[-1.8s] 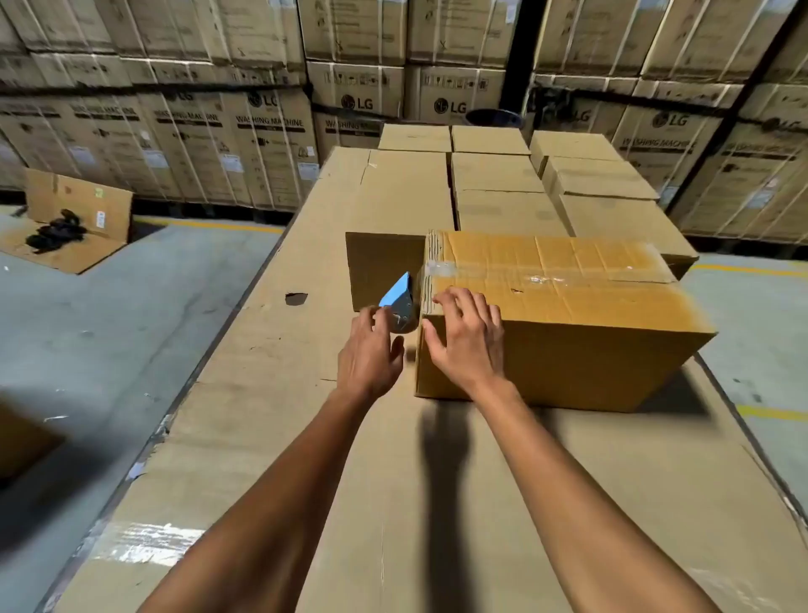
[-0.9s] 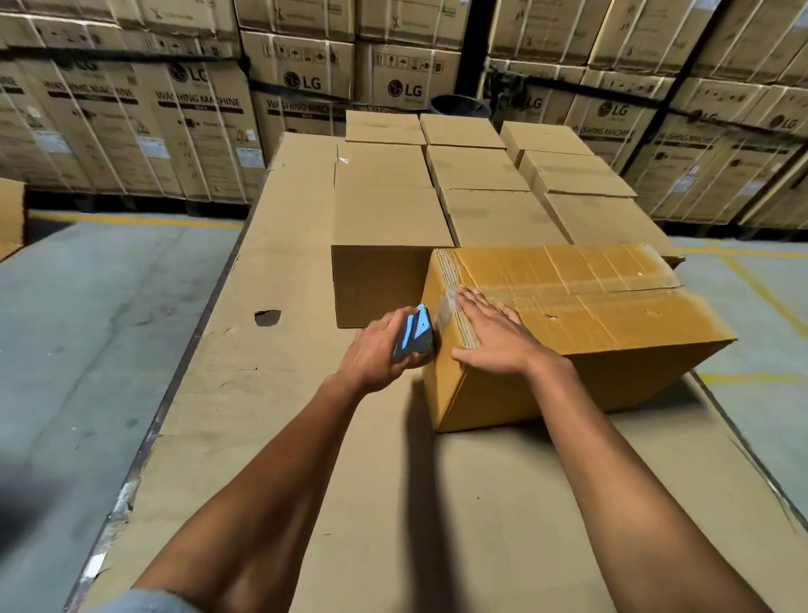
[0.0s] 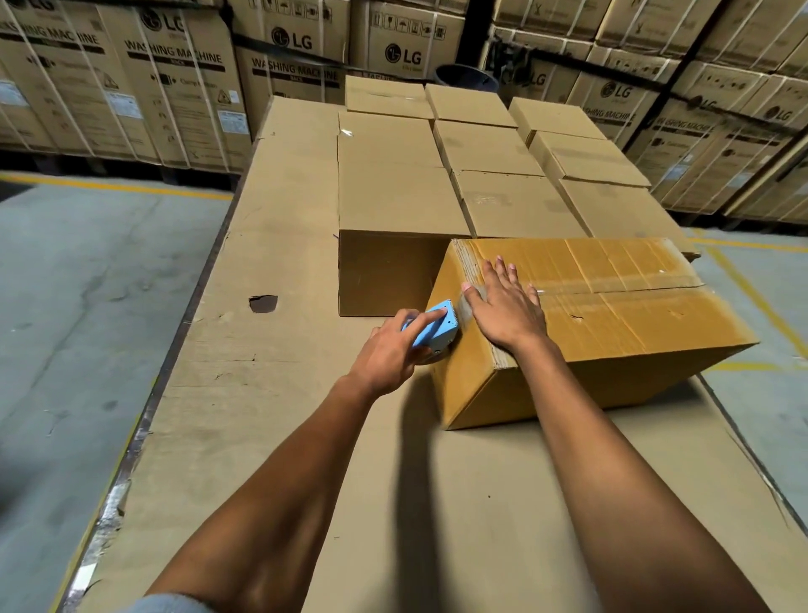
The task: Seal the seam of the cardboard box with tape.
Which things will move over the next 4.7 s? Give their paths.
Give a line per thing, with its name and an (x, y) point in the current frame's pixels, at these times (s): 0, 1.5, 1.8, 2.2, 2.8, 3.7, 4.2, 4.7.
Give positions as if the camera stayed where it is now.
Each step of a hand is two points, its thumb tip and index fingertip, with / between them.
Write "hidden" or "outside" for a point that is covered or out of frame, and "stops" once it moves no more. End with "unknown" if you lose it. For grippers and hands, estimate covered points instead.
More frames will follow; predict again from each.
blue tape dispenser with tape roll: (437, 331) (431, 329) (436, 330) (440, 330) (422, 370) (414, 350) (408, 358) (389, 396)
yellow-brown cardboard box: (585, 326) (577, 324) stops
left hand: (424, 348)/(439, 308) (416, 348)/(441, 310) (432, 340)/(445, 308) (437, 351)/(451, 315) (424, 357)/(441, 344) (415, 366)/(423, 329) (406, 373)/(409, 336) (381, 367)/(390, 386)
right hand: (468, 282)/(487, 257) (464, 284)/(486, 259) (459, 295)/(486, 259) (461, 292)/(486, 259) (462, 292)/(487, 258) (457, 319)/(486, 258) (459, 303)/(487, 259) (460, 302)/(487, 258)

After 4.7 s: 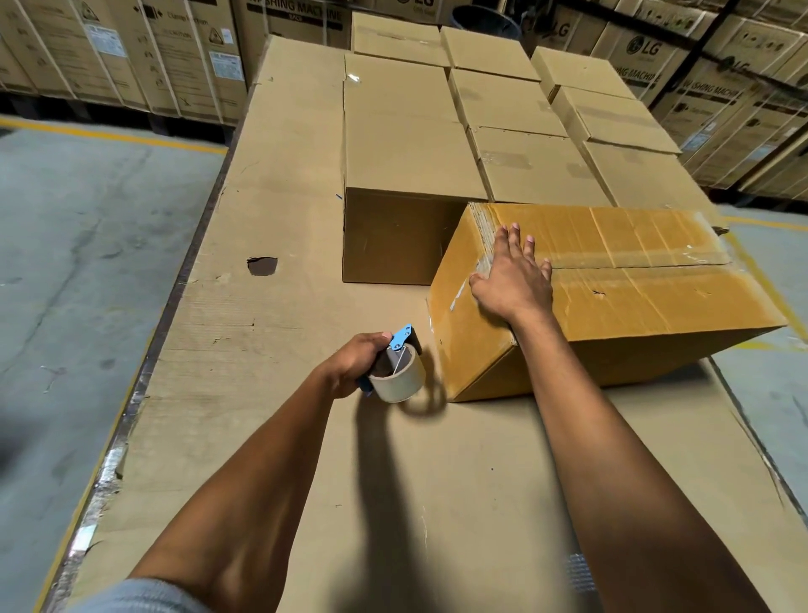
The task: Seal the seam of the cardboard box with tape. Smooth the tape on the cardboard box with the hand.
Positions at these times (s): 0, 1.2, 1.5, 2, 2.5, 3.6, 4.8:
blue tape dispenser with tape roll: (396, 368) (366, 383) stops
yellow-brown cardboard box: (593, 300) (604, 304) (599, 304) (608, 309) stops
left hand: (387, 337)/(397, 357) (507, 290)/(489, 253) (499, 290)/(476, 262) (500, 289)/(485, 252) (501, 287)/(473, 256) (497, 289)/(477, 260) (482, 282)/(466, 270)
right hand: (475, 272)/(506, 225) (511, 261)/(507, 235) (502, 254)/(513, 228) (513, 276)/(498, 252) (515, 272)/(507, 248) (512, 272)/(505, 249) (507, 268)/(528, 241)

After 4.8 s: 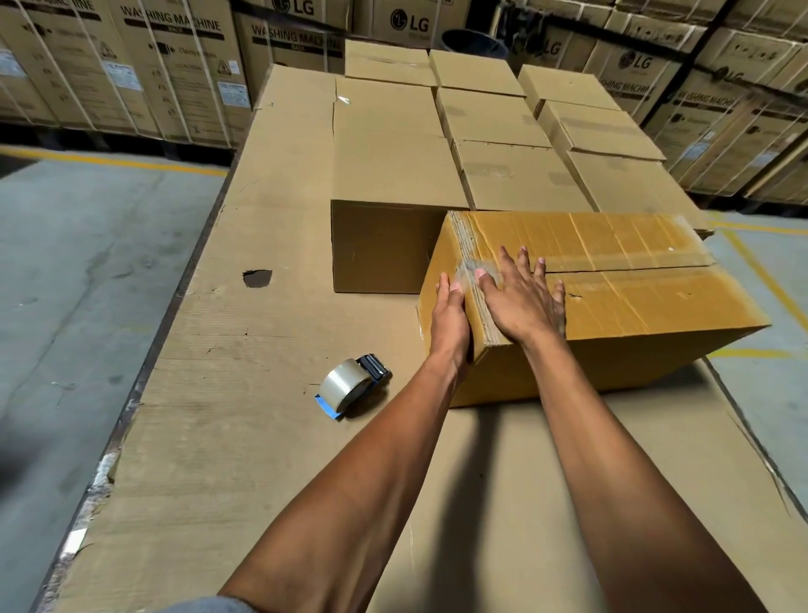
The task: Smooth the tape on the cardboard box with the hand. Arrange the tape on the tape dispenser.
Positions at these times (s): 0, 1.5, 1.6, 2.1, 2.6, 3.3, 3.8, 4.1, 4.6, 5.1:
blue tape dispenser with tape roll: (351, 387) (351, 387) (351, 387) (351, 387) (351, 387) (351, 387) (351, 387) (358, 375) (362, 373) (354, 358)
left hand: (461, 286)/(449, 276) (460, 264)/(454, 271) (454, 273)/(451, 269) (457, 271)/(453, 272) (455, 287)/(452, 283) (432, 297)/(424, 281) (349, 359)/(336, 331) (362, 390)/(354, 349) (360, 383)/(361, 359) (358, 358)/(353, 327)
right hand: (482, 271)/(505, 246) (476, 253)/(520, 233) (485, 259)/(513, 230) (484, 258)/(513, 230) (486, 266)/(519, 229) (500, 273)/(498, 236) (400, 337)/(381, 318) (399, 374)/(388, 353) (399, 385)/(388, 353) (407, 329)/(392, 323)

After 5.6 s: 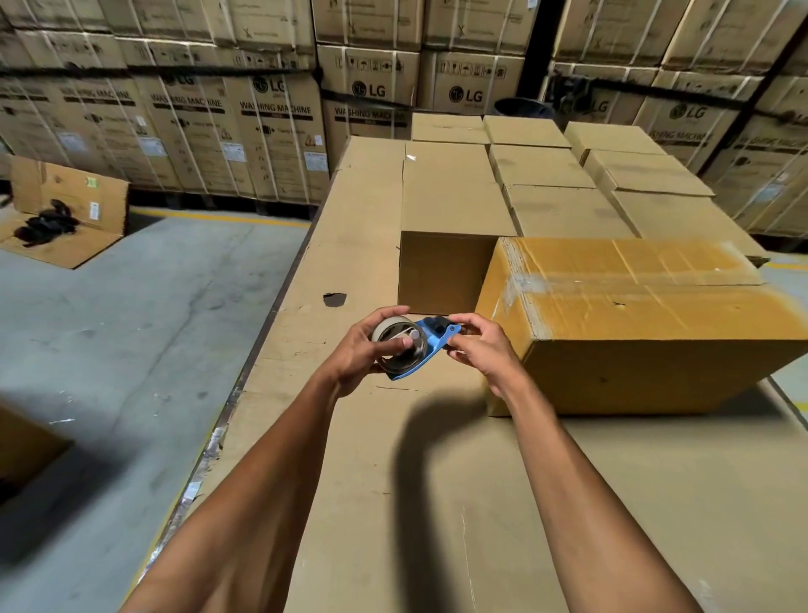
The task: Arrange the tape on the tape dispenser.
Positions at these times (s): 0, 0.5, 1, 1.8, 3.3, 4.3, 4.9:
blue tape dispenser with tape roll: (410, 345) (411, 351) (412, 355) (419, 351) (414, 345) (418, 317) (420, 312)
left hand: (413, 342)/(411, 313) (413, 348)/(412, 319) (416, 351)/(414, 322) (421, 350)/(420, 324) (416, 346)/(414, 308) (426, 322)/(400, 289) (423, 319)/(402, 281)
right hand: (452, 341)/(448, 322) (460, 336)/(450, 327) (450, 329)/(455, 326) (458, 345)/(455, 320) (463, 330)/(457, 331) (452, 313)/(463, 313) (464, 315)/(470, 311)

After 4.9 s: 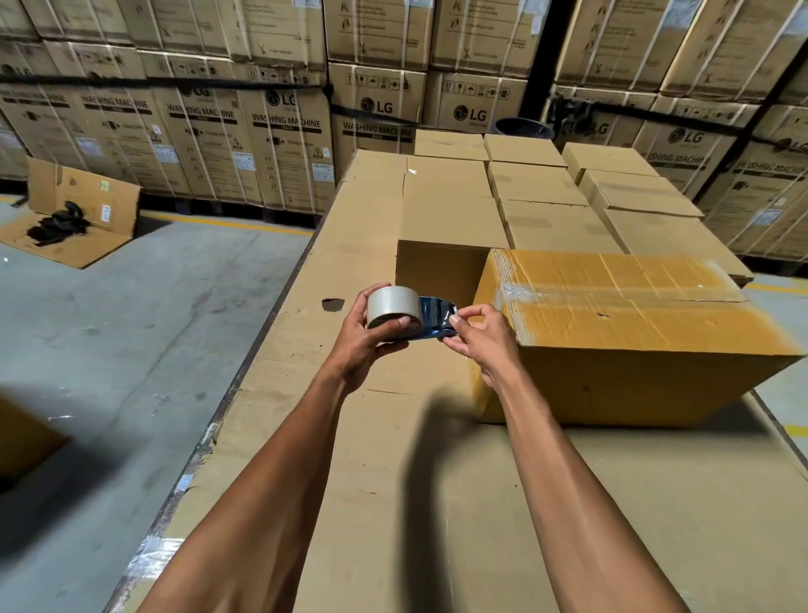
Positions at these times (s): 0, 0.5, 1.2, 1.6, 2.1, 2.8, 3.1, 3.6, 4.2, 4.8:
blue tape dispenser with tape roll: (408, 315) (410, 317) (411, 311) (407, 308) (411, 307) (412, 298) (413, 294) (413, 291) (413, 288) (409, 278)
left hand: (412, 322)/(394, 286) (411, 315)/(396, 291) (417, 333)/(390, 296) (417, 328)/(386, 301) (408, 317)/(397, 304) (411, 316)/(395, 292) (412, 313)/(394, 281) (415, 310)/(396, 280) (409, 311)/(392, 281) (411, 298)/(390, 269)
right hand: (453, 320)/(458, 316) (462, 316)/(457, 320) (467, 319)/(461, 321) (458, 318)/(454, 317) (464, 326)/(469, 318) (466, 320)/(462, 318) (467, 296)/(460, 315) (455, 306)/(457, 312) (471, 309)/(468, 305) (470, 310)/(472, 307)

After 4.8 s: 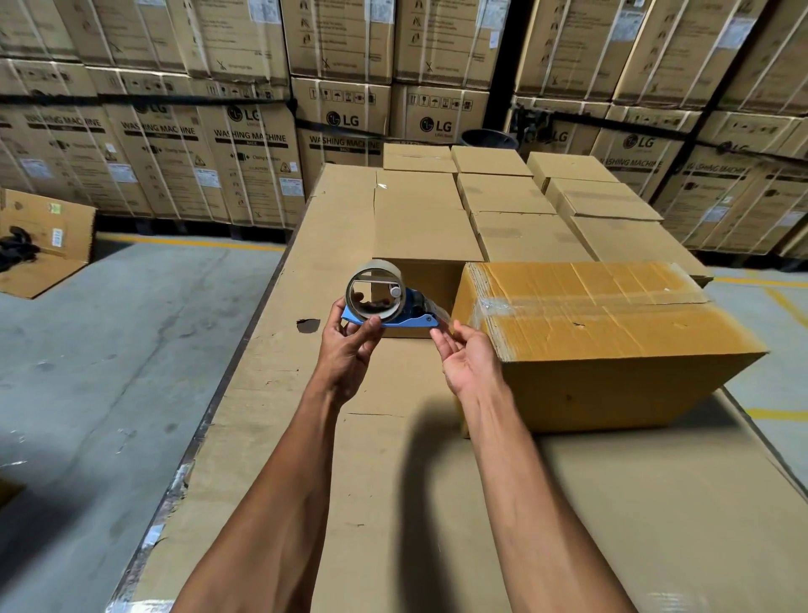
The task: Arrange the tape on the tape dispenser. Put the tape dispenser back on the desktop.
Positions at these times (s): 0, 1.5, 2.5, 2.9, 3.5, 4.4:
blue tape dispenser with tape roll: (385, 300) (379, 319) (378, 365) stops
yellow-brown cardboard box: (600, 344) (600, 344) (600, 344) (600, 344) (592, 347) (562, 340)
left hand: (389, 322)/(366, 292) (377, 339)/(367, 313) (354, 383)/(354, 357) (354, 375)/(347, 353) (497, 349)/(483, 320) (499, 349)/(485, 319)
right hand: (450, 328)/(451, 325) (403, 356)/(410, 314) (397, 381)/(400, 358) (407, 372)/(406, 342) (513, 335)/(518, 303) (529, 350)/(536, 318)

